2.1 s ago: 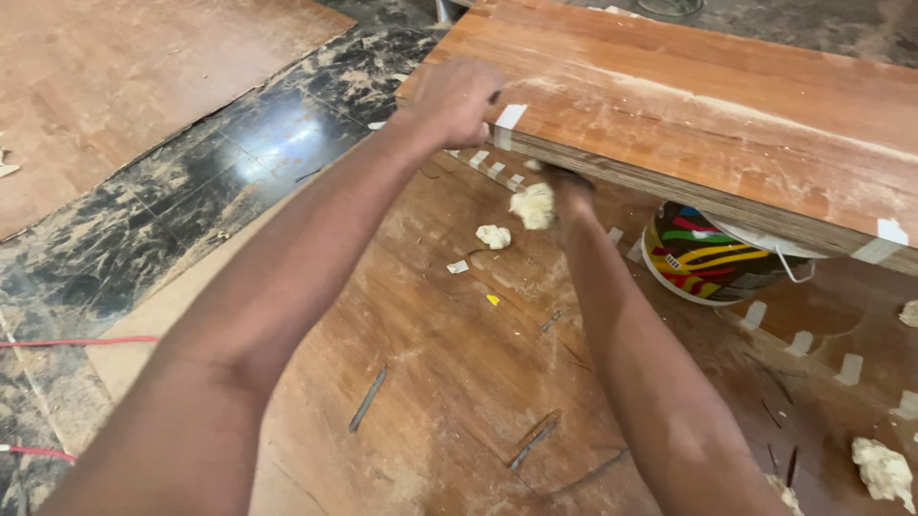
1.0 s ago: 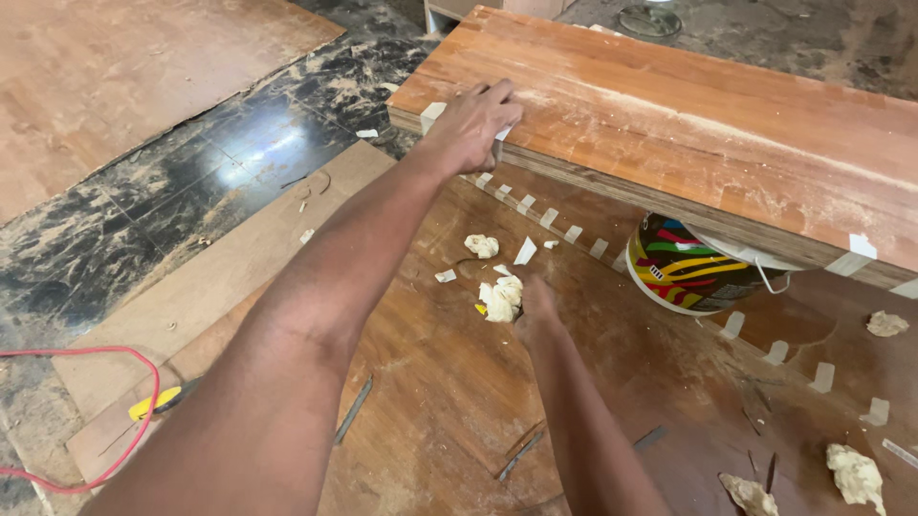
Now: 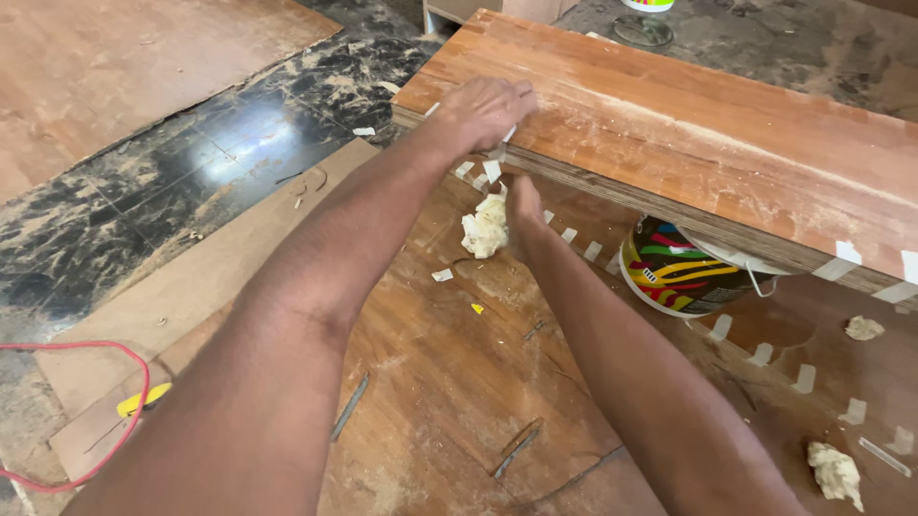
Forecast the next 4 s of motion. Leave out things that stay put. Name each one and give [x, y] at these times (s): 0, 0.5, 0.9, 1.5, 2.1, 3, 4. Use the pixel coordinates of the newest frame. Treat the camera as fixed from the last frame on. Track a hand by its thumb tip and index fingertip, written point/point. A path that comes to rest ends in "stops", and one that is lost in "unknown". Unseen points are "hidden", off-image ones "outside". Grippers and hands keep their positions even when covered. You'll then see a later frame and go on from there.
crumpled wad of masking tape: [486, 226] [500, 197] [497, 237] [516, 220] [503, 272] [481, 282] [476, 278]
left hand: [500, 116]/[513, 104] [500, 145]/[491, 131] [490, 206]/[482, 193] [437, 152]/[447, 133] [447, 147]/[447, 108] [458, 150]/[462, 115] [450, 113]/[461, 109]
right hand: [504, 171]/[485, 185] [522, 133]/[487, 153] [497, 153]/[477, 172] [530, 194]/[520, 198] [491, 245]/[490, 254] [464, 262]/[461, 272] [458, 252]/[451, 261]

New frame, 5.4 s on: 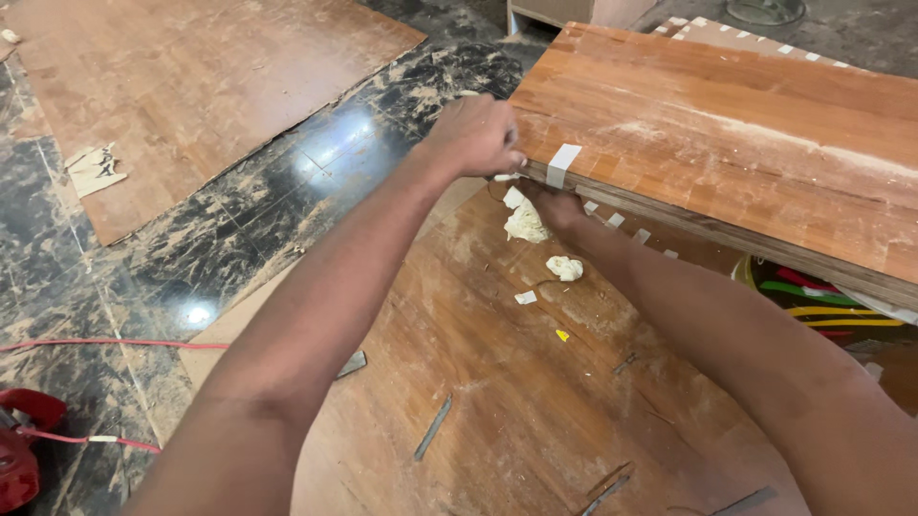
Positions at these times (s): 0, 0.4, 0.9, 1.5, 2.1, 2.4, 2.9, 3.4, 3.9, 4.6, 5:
crumpled wad of masking tape: [525, 219] [526, 213] [527, 202] [605, 261] [574, 260] [573, 277] [568, 282] [571, 286] [556, 267] [559, 219] [563, 199]
left hand: [511, 170]/[497, 160] [547, 191]/[570, 130] [545, 167]/[562, 123] [566, 178]/[564, 135] [554, 172]/[550, 145] [546, 150]/[543, 149] [549, 135]/[549, 129] [568, 148]/[557, 137] [560, 138]/[564, 125] [527, 229]/[531, 207] [516, 219]/[539, 175]
right hand: [516, 180]/[514, 176] [533, 177]/[542, 166] [541, 174]/[545, 171] [601, 233]/[605, 224] [562, 217]/[563, 228] [551, 225]/[560, 236] [539, 243]/[549, 256] [538, 249]/[549, 263] [536, 225]/[538, 245] [545, 178]/[540, 181] [568, 158]/[579, 159]

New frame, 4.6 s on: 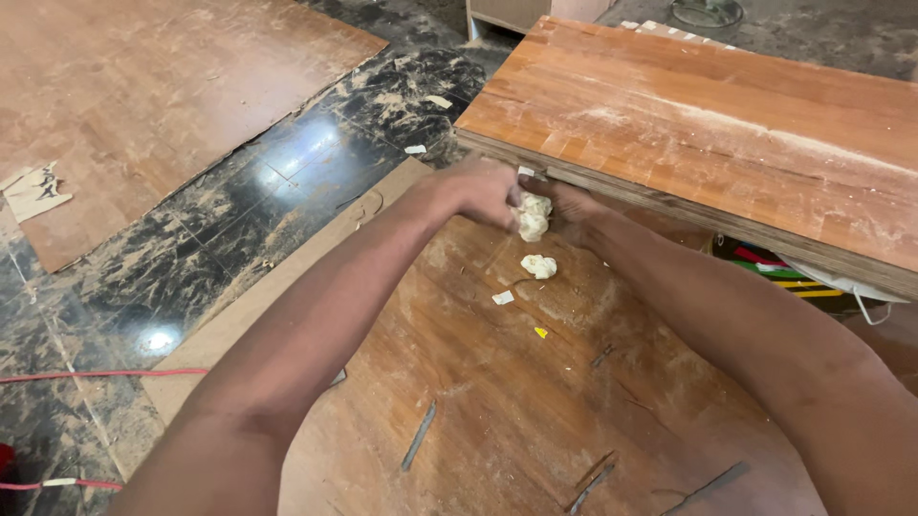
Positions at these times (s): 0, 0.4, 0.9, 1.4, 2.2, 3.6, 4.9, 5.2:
crumpled wad of masking tape: [532, 216] [535, 198] [581, 349] outside outside outside [839, 389] [848, 398]
left hand: [503, 226]/[506, 205] [492, 217]/[512, 175] [604, 199]/[609, 191] [912, 305]/outside outside [876, 233]/[866, 238] [914, 275]/[876, 284] [903, 268]/[880, 276]
right hand: [518, 177]/[513, 181] [538, 160]/[548, 161] [572, 308]/[547, 299] outside outside outside [825, 318]/[812, 332] [830, 328]/[817, 334]

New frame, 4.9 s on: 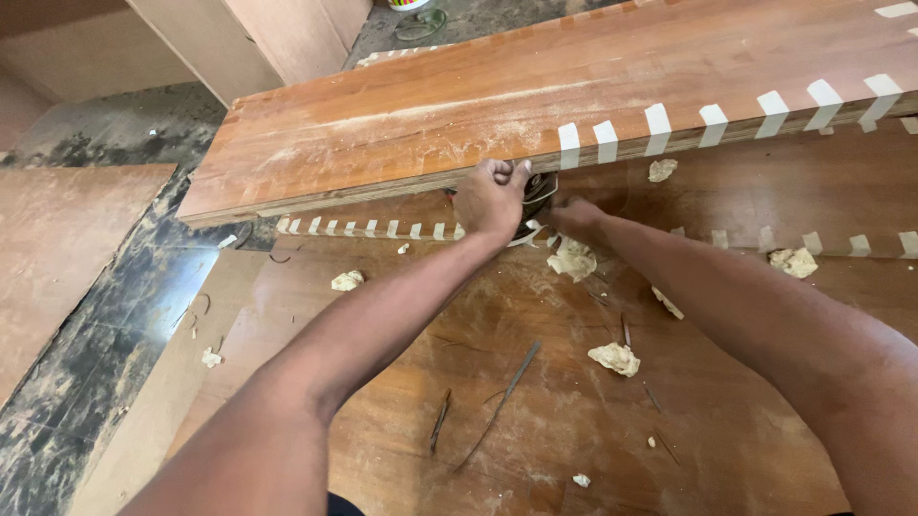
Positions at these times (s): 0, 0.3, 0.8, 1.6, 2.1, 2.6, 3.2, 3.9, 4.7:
crumpled wad of masking tape: [572, 258] [575, 261] [541, 221] [548, 220] [633, 265] [668, 282] [637, 325] [505, 253] [523, 259]
long laminated wooden board: [502, 103] [502, 103] [502, 103] [502, 103] [502, 103] [490, 108] [522, 111] [539, 117] [539, 117]
left hand: [524, 168]/[513, 184] [518, 167]/[512, 178] [517, 193]/[516, 203] [532, 208]/[519, 219] [579, 162]/[595, 112] [555, 169]/[580, 124] [545, 205]/[542, 135] [542, 194]/[521, 157] [513, 183]/[509, 183]
right hand: [535, 217]/[541, 229] [535, 222]/[540, 230] [531, 174]/[523, 187] [531, 173]/[531, 174] [608, 225]/[608, 231] [639, 227]/[633, 240] [565, 315]/[588, 313] [547, 209]/[534, 212] [560, 189]/[525, 210]

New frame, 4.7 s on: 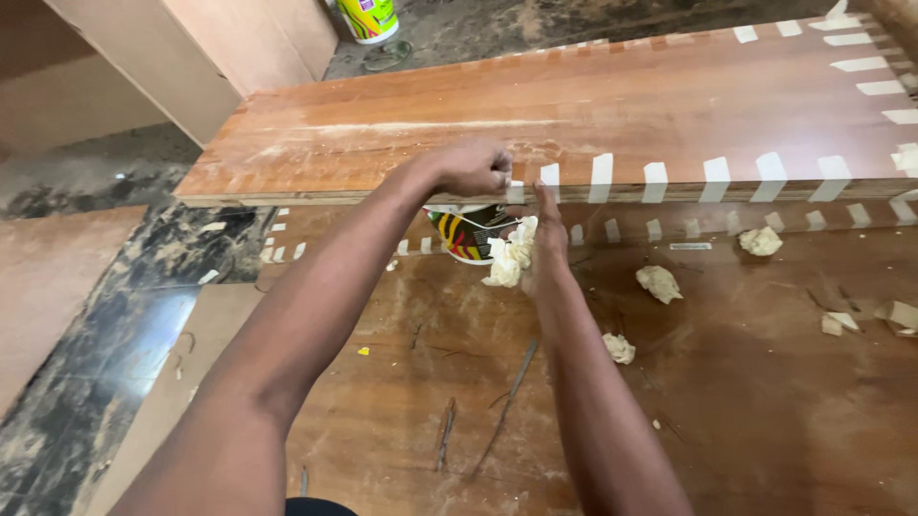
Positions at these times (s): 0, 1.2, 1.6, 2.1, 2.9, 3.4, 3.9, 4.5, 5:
crumpled wad of masking tape: [511, 257] [510, 320] [520, 292] [546, 271] [542, 258] [545, 260] [544, 292] [564, 285] [582, 279]
left hand: [495, 185]/[491, 185] [533, 193]/[561, 151] [531, 189]/[538, 165] [553, 154]/[541, 156] [535, 225]/[529, 204] [592, 213]/[609, 159] [599, 206]/[605, 149] [602, 158]/[601, 151] [588, 149]/[581, 144]
right hand: [540, 186]/[507, 210] [522, 295]/[519, 296] [545, 269]/[543, 265] [587, 211]/[592, 220] [543, 209]/[545, 214] [555, 220]/[551, 222] [574, 263]/[564, 255] [593, 257]/[580, 251] [635, 225]/[617, 221]

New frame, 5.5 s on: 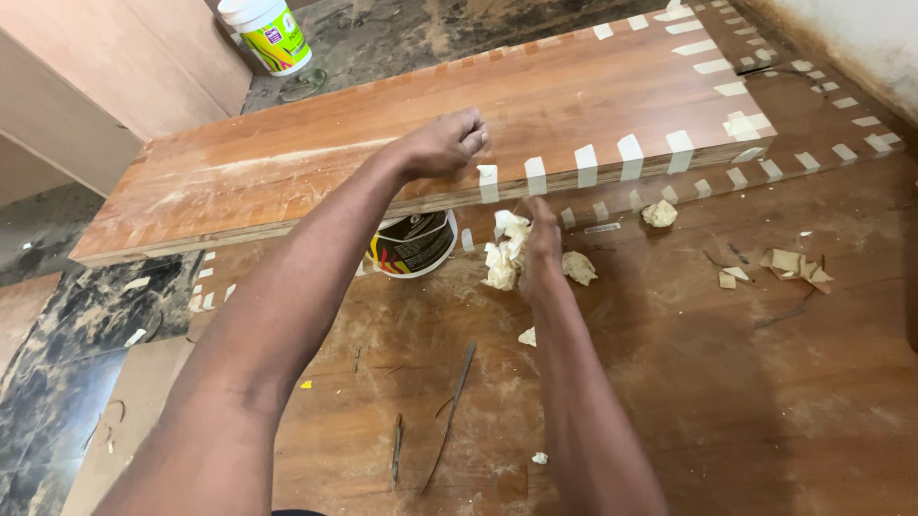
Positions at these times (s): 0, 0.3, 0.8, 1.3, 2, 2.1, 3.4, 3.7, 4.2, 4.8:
crumpled wad of masking tape: [505, 254] [503, 244] [518, 251] [531, 255] [537, 273] [540, 271] [546, 253] [547, 248] [545, 239] [559, 240]
left hand: [489, 139]/[480, 145] [495, 160]/[481, 163] [500, 243]/[506, 227] [534, 198]/[529, 159] [554, 186]/[543, 151] [552, 191]/[539, 149] [543, 152]/[541, 128] [524, 148]/[527, 146] [534, 163]/[526, 162] [568, 214]/[549, 211]
right hand: [531, 197]/[521, 204] [526, 181]/[521, 183] [506, 202]/[498, 205] [536, 216]/[534, 225] [560, 240]/[549, 235] [573, 231]/[555, 233] [594, 198]/[569, 201] [590, 191]/[561, 200] [577, 178]/[554, 188] [564, 203]/[556, 195]

